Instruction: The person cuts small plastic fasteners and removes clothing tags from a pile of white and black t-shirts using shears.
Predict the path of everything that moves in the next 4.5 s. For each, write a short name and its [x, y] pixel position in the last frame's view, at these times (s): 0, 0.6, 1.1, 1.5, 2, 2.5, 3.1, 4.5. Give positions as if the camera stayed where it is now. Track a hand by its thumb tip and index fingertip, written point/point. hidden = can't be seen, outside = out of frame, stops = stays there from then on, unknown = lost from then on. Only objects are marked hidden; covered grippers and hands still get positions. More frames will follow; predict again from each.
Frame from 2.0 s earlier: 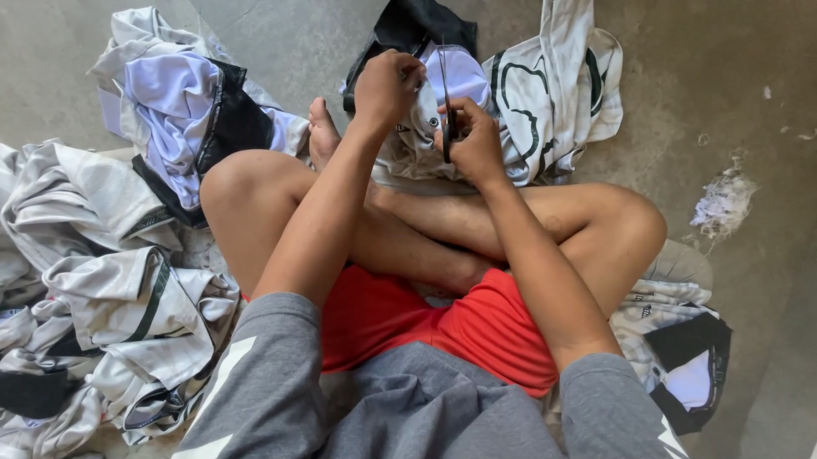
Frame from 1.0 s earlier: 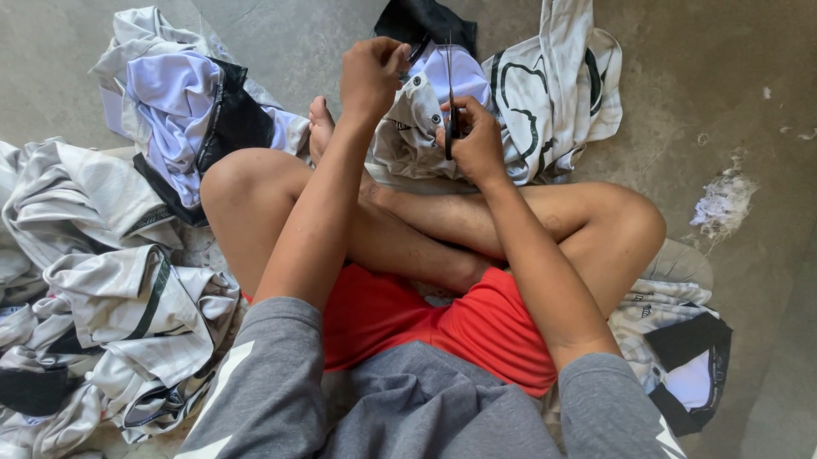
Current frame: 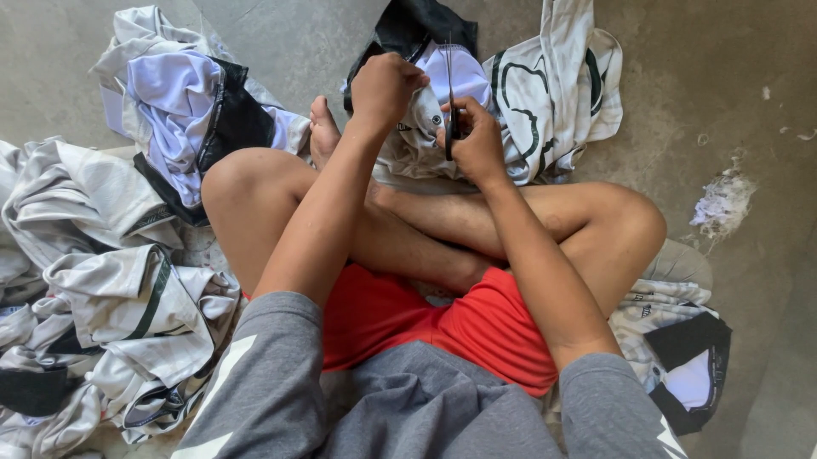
black-handled shears: [451, 101] [461, 99] [486, 96] [510, 82] [450, 111] [455, 105] [453, 108] [466, 100]
left hand: [424, 77]/[422, 78] [408, 60]/[409, 68] [406, 40]/[410, 53] [403, 34]/[409, 47] [416, 40]/[423, 47] [424, 44]/[432, 51] [425, 43]/[432, 53] [443, 61]/[449, 75]
right hand: [437, 133]/[442, 113] [449, 129]/[451, 109] [466, 121]/[475, 102] [475, 101]/[489, 86] [438, 136]/[436, 129] [445, 132]/[441, 130] [443, 136]/[444, 131] [459, 112]/[446, 115]

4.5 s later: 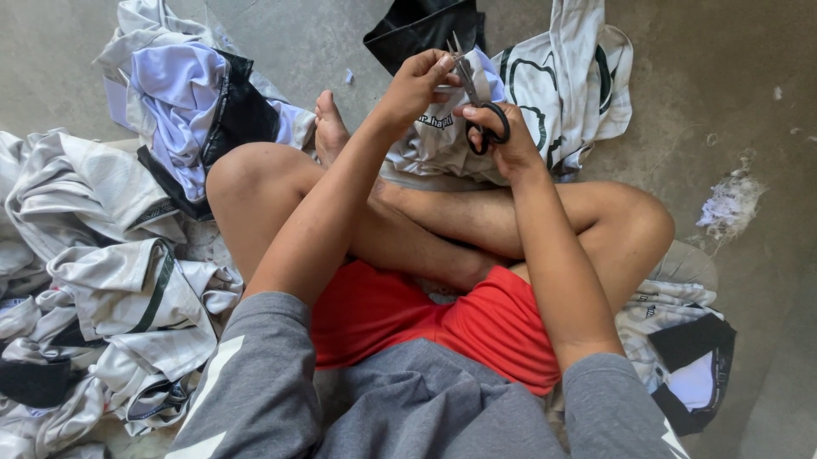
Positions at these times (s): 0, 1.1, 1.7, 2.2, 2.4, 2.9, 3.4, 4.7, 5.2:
black-handled shears: [474, 97] [469, 106] [461, 103] [459, 98] [459, 97] [462, 96] [482, 104] [473, 119] [473, 119]
left hand: [451, 57]/[457, 71] [419, 33]/[425, 42] [423, 37]/[425, 54] [439, 47]/[443, 61] [437, 46]/[441, 61] [438, 48]/[442, 64] [412, 32]/[418, 38] [465, 79]/[464, 100] [453, 74]/[452, 88]
right hand: [467, 109]/[453, 112] [462, 129]/[458, 135] [449, 121]/[461, 140] [450, 109]/[439, 118] [449, 107]/[439, 118] [450, 108]/[441, 118] [457, 114]/[461, 110] [463, 100]/[465, 92] [471, 96]/[475, 98]

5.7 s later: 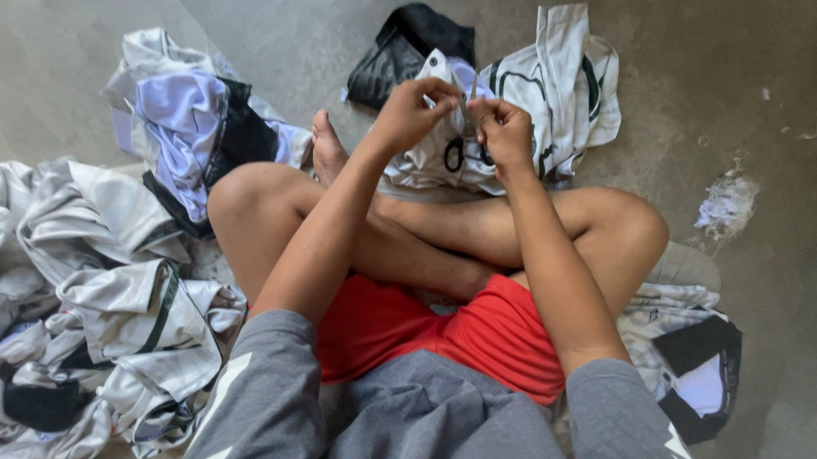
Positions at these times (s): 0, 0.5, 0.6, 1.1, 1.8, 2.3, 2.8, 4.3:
left hand: [455, 100]/[458, 100] [466, 117]/[466, 108] [466, 117]/[463, 108] [455, 102]/[452, 109] [453, 95]/[452, 101] [465, 113]/[464, 110] [469, 122]/[446, 104] [469, 127]/[473, 111]
right hand: [474, 98]/[469, 106] [469, 106]/[459, 109] [469, 104]/[457, 112] [471, 105]/[456, 108] [466, 110]/[454, 106] [465, 112]/[456, 106] [466, 119]/[464, 119] [474, 104]/[460, 120]

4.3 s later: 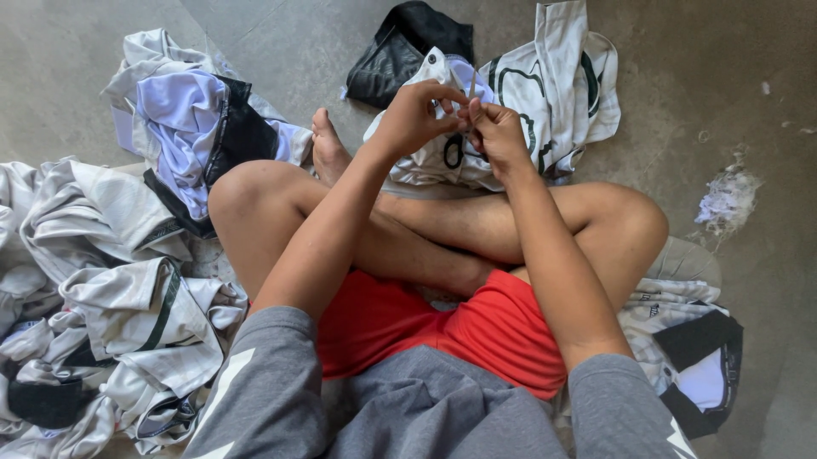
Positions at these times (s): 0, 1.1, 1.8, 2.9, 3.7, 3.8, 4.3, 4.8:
black-handled shears: [466, 129] [466, 129] [466, 129] [466, 129] [482, 146] [492, 142] [489, 94] [493, 110]
left hand: [468, 123]/[471, 106] [467, 126]/[461, 107] [716, 239]/[736, 196] [490, 105]/[489, 87] [427, 122]/[397, 100] [401, 112]/[379, 97] [421, 135]/[399, 106] [455, 63]/[460, 4]
right hand: [473, 100]/[459, 116] [467, 97]/[470, 116] [771, 208]/[760, 209] [533, 145]/[536, 124] [477, 162]/[482, 136] [486, 158]/[491, 132] [478, 111]/[497, 81] [480, 109]/[496, 93]

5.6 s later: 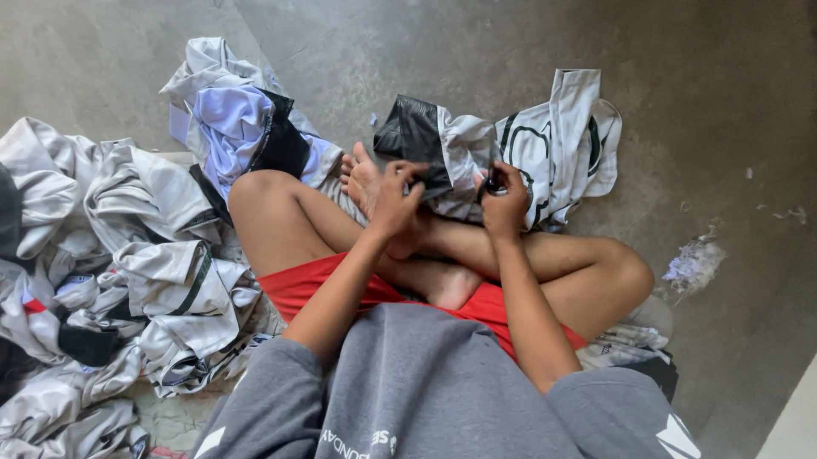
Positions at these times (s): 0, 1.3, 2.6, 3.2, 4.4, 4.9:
black-handled shears: [492, 173] [499, 150] [496, 168] [529, 188] [509, 167] [560, 144]
left hand: [420, 186]/[426, 168] [433, 168]/[425, 174] [454, 156]/[444, 171] [443, 162]/[435, 176] [386, 137]/[375, 145] [476, 182]/[484, 140]
right hand: [472, 175]/[494, 160] [479, 160]/[494, 138] [471, 172]/[489, 163] [504, 174]/[527, 172] [496, 178]/[507, 162] [541, 148]/[567, 139]

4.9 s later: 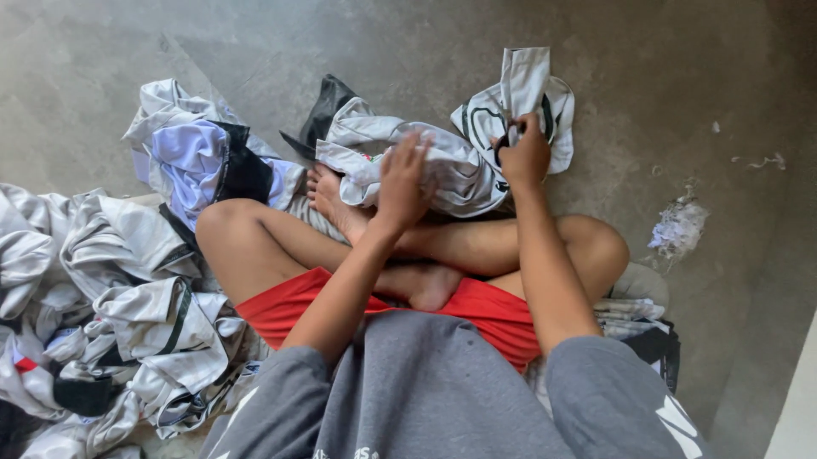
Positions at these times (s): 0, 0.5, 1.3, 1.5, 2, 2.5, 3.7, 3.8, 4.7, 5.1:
black-handled shears: [508, 130] [587, 149] [508, 185] [479, 196] [509, 136] [633, 148] [486, 148] [467, 150] [400, 159] [497, 151]
white t-shirt with black collar and green print: [444, 159] [455, 166] [448, 165] [446, 161] [435, 162] [448, 161] [440, 165] [438, 167] [425, 176] [429, 170]
left hand: [432, 180]/[431, 138] [441, 183]/[425, 186] [456, 136]/[472, 143] [464, 163]/[461, 161] [456, 180]/[452, 159] [415, 167]/[419, 148] [480, 204]/[481, 181] [450, 165]/[448, 152] [368, 170]/[347, 150] [438, 213]/[442, 180]
right hand: [494, 137]/[518, 124] [572, 140]/[594, 134] [487, 180]/[507, 173] [457, 201]/[471, 187] [500, 148]/[513, 133] [581, 146]/[592, 141] [472, 159]/[488, 146] [464, 171]/[474, 158] [385, 180]/[398, 161] [479, 171]/[503, 150]

